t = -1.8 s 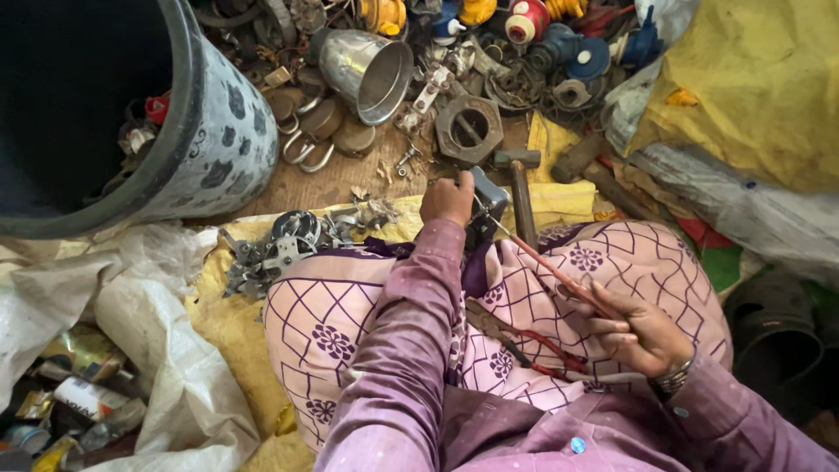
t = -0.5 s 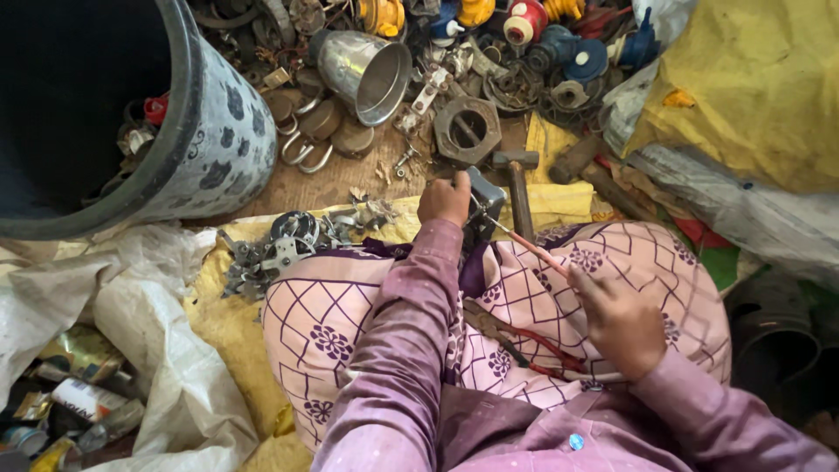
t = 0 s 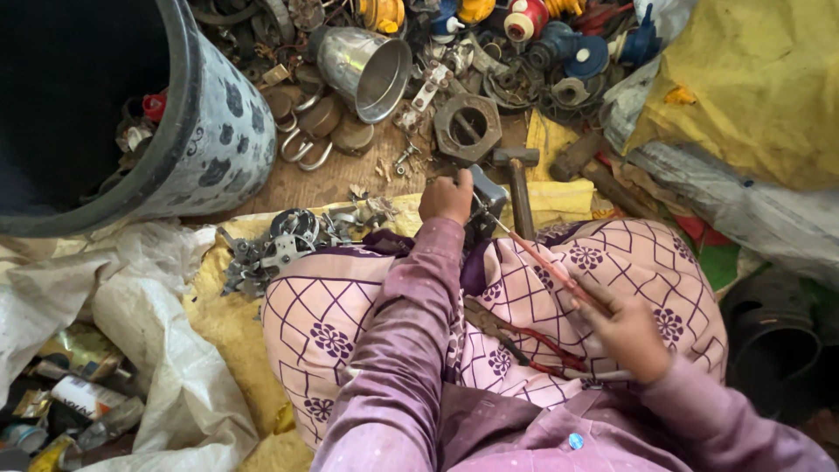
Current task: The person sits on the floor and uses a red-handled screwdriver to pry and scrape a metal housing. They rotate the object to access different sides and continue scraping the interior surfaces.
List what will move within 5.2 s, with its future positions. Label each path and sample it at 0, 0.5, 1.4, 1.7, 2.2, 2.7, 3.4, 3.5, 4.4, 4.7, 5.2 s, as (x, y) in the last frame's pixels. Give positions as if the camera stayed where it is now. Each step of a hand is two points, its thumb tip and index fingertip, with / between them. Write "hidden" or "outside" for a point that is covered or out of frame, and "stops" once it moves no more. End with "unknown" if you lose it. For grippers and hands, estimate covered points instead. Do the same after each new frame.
right hand: (574, 302)/(572, 273) (589, 291)/(568, 285) (605, 273)/(588, 264) (577, 301)/(577, 269) (589, 291)/(572, 280) (602, 285)/(571, 275) (577, 294)/(573, 270) (572, 297)/(574, 268) (594, 278)/(571, 276) (589, 291)/(584, 265) (585, 284)/(572, 290)

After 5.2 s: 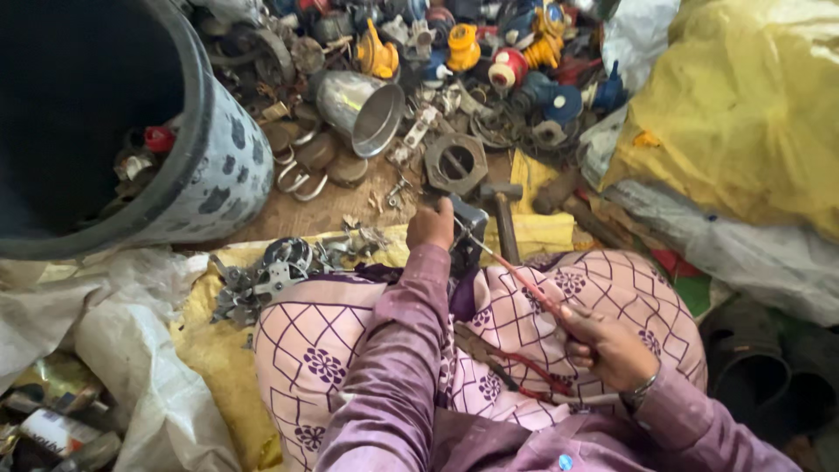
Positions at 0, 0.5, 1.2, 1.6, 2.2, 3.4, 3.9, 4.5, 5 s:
right hand: (569, 313)/(558, 320) (582, 299)/(564, 292) (580, 305)/(566, 288) (557, 319)/(556, 285) (564, 315)/(566, 284) (566, 309)/(562, 278) (571, 314)/(572, 280) (571, 322)/(566, 292) (566, 328)/(566, 294)

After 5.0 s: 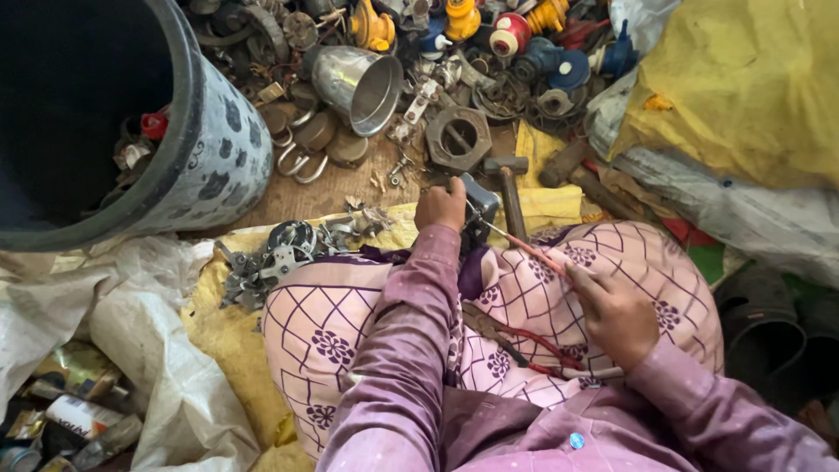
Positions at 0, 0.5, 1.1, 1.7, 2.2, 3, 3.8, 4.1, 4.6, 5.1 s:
red-handled screwdriver: (544, 258) (542, 258) (589, 323) stops
gray metal housing with hinged pedal: (478, 210) (482, 211) (527, 176) (548, 186) (543, 186) (522, 207) (554, 234) (559, 239) (556, 229) (565, 239)
left hand: (457, 177)/(450, 198) (461, 178)/(452, 198) (548, 190)/(525, 182) (603, 234)/(548, 212) (554, 190)/(539, 194) (531, 211)/(528, 181) (556, 231)/(566, 217) (550, 254)/(574, 208) (560, 236)/(559, 183) (567, 224)/(574, 218)
right hand: (574, 302)/(574, 268) (579, 295)/(571, 265) (602, 227)/(582, 218) (594, 237)/(571, 234) (571, 218)/(565, 212) (526, 273)/(564, 208) (616, 184)/(620, 174) (617, 181)/(626, 178) (636, 152)/(640, 152) (660, 140)/(661, 138)

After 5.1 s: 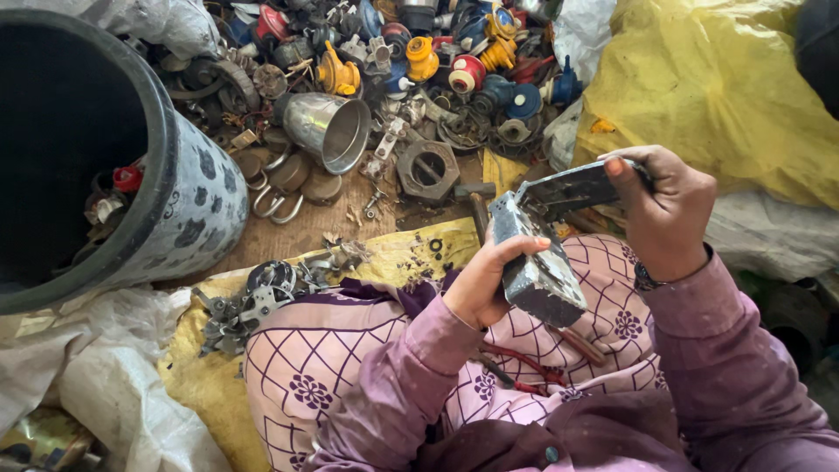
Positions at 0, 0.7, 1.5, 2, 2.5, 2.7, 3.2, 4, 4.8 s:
gray metal housing with hinged pedal: (537, 256) (534, 247) (536, 245) (531, 243) (531, 242) (534, 244) (543, 250) (540, 246) (525, 241)
left hand: (537, 242)/(544, 236) (513, 220)/(539, 224) (546, 239)/(517, 204) (546, 242)/(510, 196) (540, 243)/(509, 190) (538, 248)/(519, 192) (550, 261)/(541, 209) (556, 257)/(551, 216) (542, 256)/(543, 210)
right hand: (609, 159)/(611, 157) (584, 200)/(576, 187) (565, 235)/(565, 192) (555, 245)/(568, 191) (575, 226)/(573, 206) (582, 205)/(570, 199) (594, 206)/(582, 204) (554, 235)/(578, 207) (548, 237)/(540, 214)

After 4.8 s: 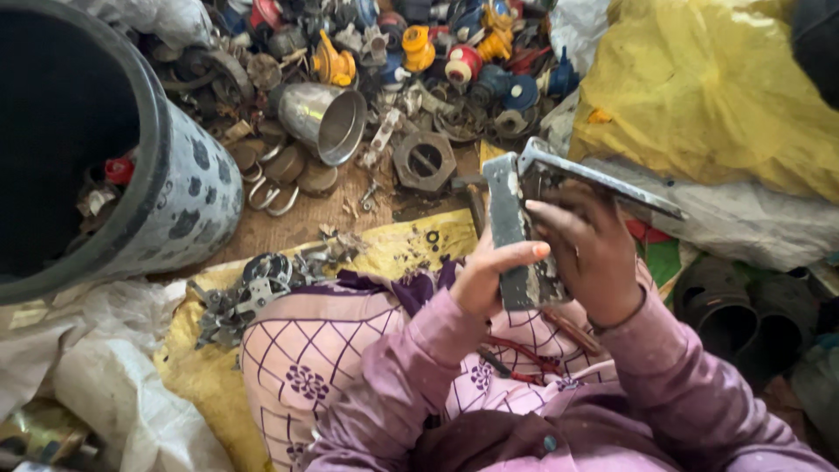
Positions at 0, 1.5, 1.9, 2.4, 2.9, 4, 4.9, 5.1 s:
red-handled screwdriver: (561, 324) (518, 267) (512, 262) (501, 259) (511, 261) (568, 234) (560, 260) (546, 261)
gray metal housing with hinged pedal: (522, 232) (442, 206) (445, 206) (448, 211) (449, 213) (478, 237) (473, 229) (475, 225)
left hand: (538, 246)/(539, 201) (392, 175)/(416, 158) (391, 176)/(417, 154) (394, 183)/(418, 159) (408, 190)/(418, 159) (433, 173)/(470, 180) (419, 166)/(472, 162) (416, 170)/(459, 158)
right hand: (544, 228)/(536, 204) (564, 311)/(552, 277) (544, 304)/(537, 274) (530, 302)/(523, 269) (537, 302)/(530, 272) (609, 281)/(597, 244) (605, 304)/(595, 270) (583, 311)/(577, 272)

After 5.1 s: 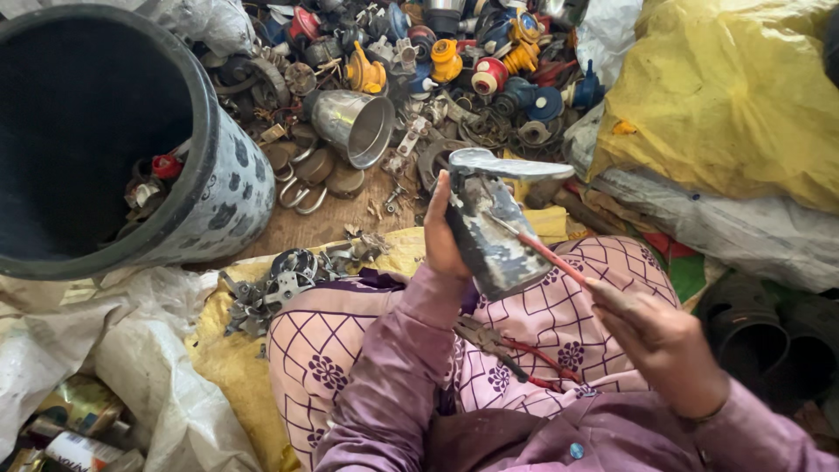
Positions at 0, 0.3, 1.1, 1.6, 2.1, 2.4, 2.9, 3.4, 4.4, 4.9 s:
red-handled screwdriver: (566, 267) (553, 250) (614, 275) (681, 264) (633, 193) (666, 175) (571, 169) (606, 208) (600, 296) (575, 296)
gray metal housing with hinged pedal: (496, 231) (514, 243) (499, 251) (515, 248) (546, 280) (564, 296) (564, 304) (526, 279) (511, 291) (510, 317)
left hand: (440, 175)/(482, 165) (462, 190)/(496, 181) (488, 188)/(513, 191) (488, 189)/(524, 195) (563, 275)/(543, 215) (571, 292)/(567, 243) (561, 277)/(546, 211) (484, 209)/(509, 221) (482, 213)/(511, 230) (522, 234)/(527, 247)
right hand: (602, 321)/(597, 282) (580, 306)/(581, 274) (655, 312)/(647, 277) (675, 312)/(699, 289) (607, 246)/(644, 251) (618, 238)/(648, 246) (584, 246)/(592, 222) (657, 264)/(655, 242) (634, 328)/(635, 298) (600, 313)/(588, 289)

